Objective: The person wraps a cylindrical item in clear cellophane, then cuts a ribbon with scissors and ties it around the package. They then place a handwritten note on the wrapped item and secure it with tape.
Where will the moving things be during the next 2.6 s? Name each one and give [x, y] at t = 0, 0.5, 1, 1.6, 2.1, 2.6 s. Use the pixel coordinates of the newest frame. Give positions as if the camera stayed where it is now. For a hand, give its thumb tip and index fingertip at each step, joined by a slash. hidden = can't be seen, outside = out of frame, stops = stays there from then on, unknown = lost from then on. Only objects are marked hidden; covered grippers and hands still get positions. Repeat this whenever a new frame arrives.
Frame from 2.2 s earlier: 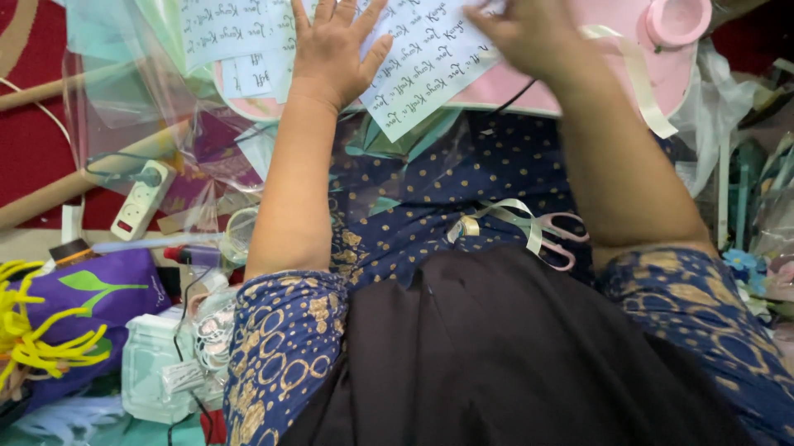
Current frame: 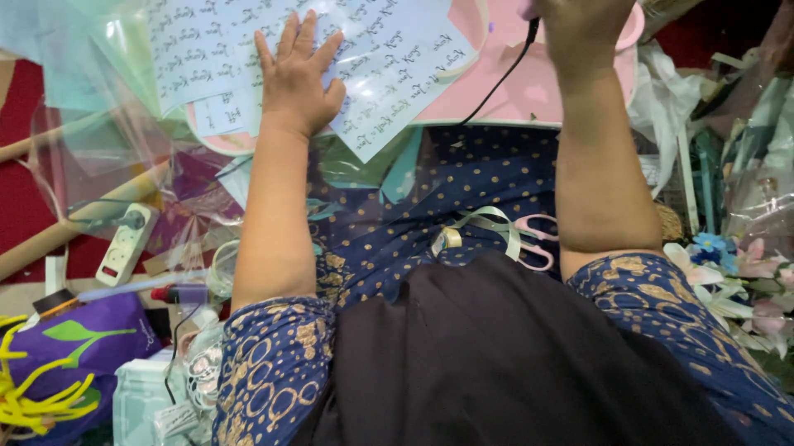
pink hot glue gun: hidden [519, 26] [402, 34] [411, 24] [413, 29] hidden
left hand: [336, 79]/[343, 36] [331, 80]/[338, 36] [331, 82]/[320, 44] [328, 80]/[326, 29] [326, 76]/[322, 32] [332, 74]/[329, 28]

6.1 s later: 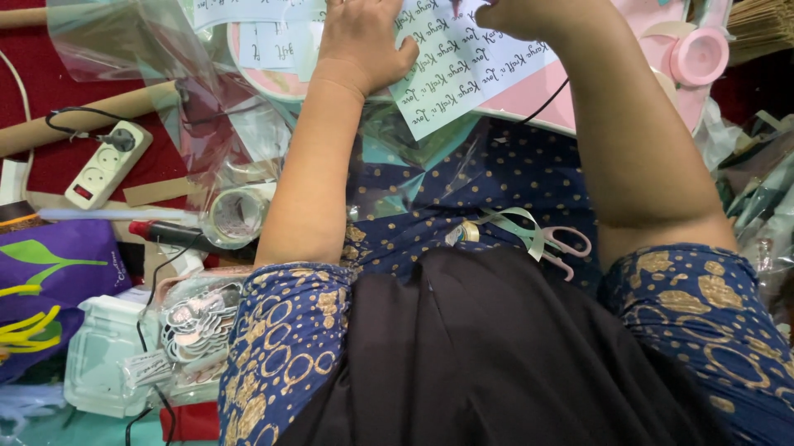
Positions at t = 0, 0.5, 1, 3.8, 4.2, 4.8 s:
pink hot glue gun: hidden hidden [498, 34] hidden outside outside
short cream ribbon piece: hidden hidden hidden [581, 40] [475, 21] [486, 38]
left hand: [411, 38]/[397, 16] [410, 41]/[398, 13] [408, 37]/[397, 16] [408, 48]/outside [409, 46]/outside [407, 44]/outside

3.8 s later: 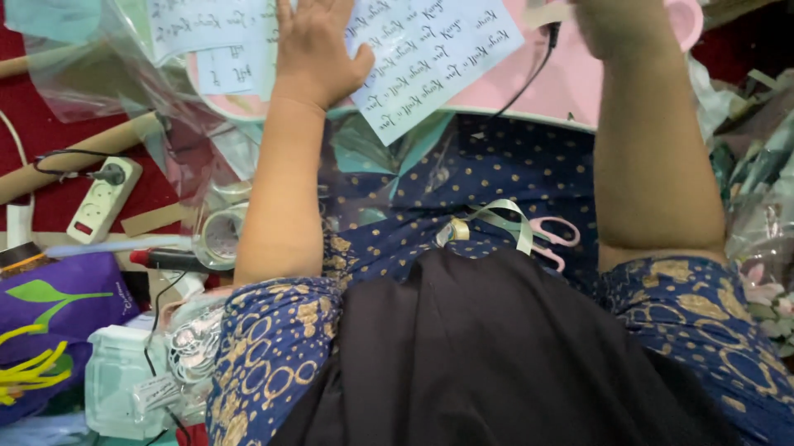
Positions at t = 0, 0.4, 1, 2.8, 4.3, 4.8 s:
short cream ribbon piece: [538, 16] [431, 10] [444, 26] hidden [401, 24] [409, 29]
left hand: [366, 46]/outside [368, 44]/outside [365, 42]/outside [369, 37]/outside [378, 24]/outside [394, 36]/outside

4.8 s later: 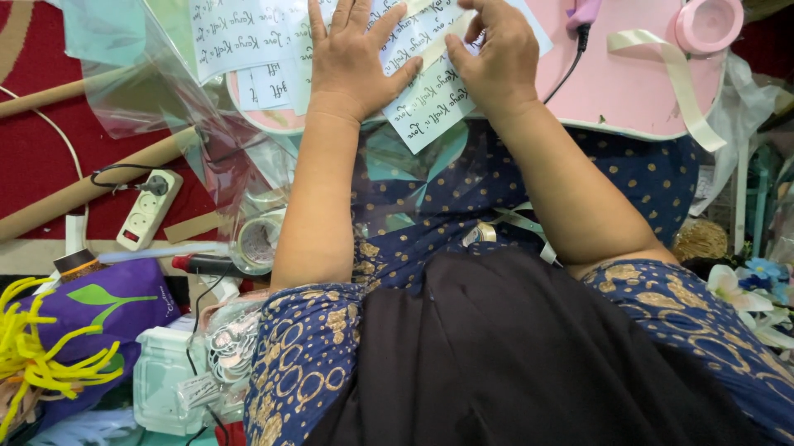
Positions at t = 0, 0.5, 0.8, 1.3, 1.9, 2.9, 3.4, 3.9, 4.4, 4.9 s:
pink hot glue gun: [584, 10] [584, 10] [584, 10] [584, 10] [584, 10] [584, 10] [584, 10] outside outside outside
short cream ribbon piece: [434, 47] [434, 50] [422, 50] [432, 41] [440, 44] [427, 49] [411, 34] [416, 40] [415, 42] [410, 45]
left hand: [420, 56]/[404, 7] [424, 55]/[406, 8] [423, 58]/[407, 9] [419, 53]/[408, 6] [415, 51]/outside [418, 44]/[408, 4] [395, 43]/[410, 45] [400, 38]/[394, 43] [409, 44]/[394, 53] [381, 34]/[398, 22]
right hand: [450, 35]/[463, 11] [425, 52]/[436, 15] [427, 49]/[445, 8] [423, 49]/[445, 8] [456, 17]/[486, 10] [440, 71]/[426, 37] [418, 77]/[418, 38] outside outside [500, 35]/outside

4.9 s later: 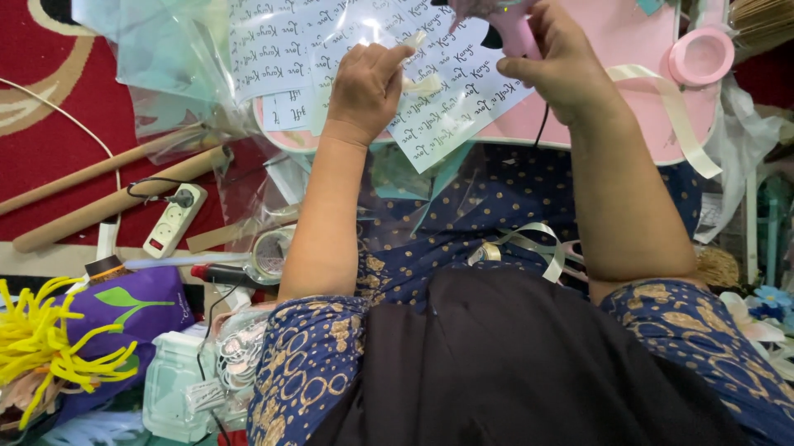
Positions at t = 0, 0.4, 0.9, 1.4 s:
pink hot glue gun: [499, 12] [501, 18] [466, 29] [462, 29]
right hand: [501, 69]/[511, 23] [492, 56]/[498, 52] [481, 65]/[474, 57] [478, 59]/[484, 48]

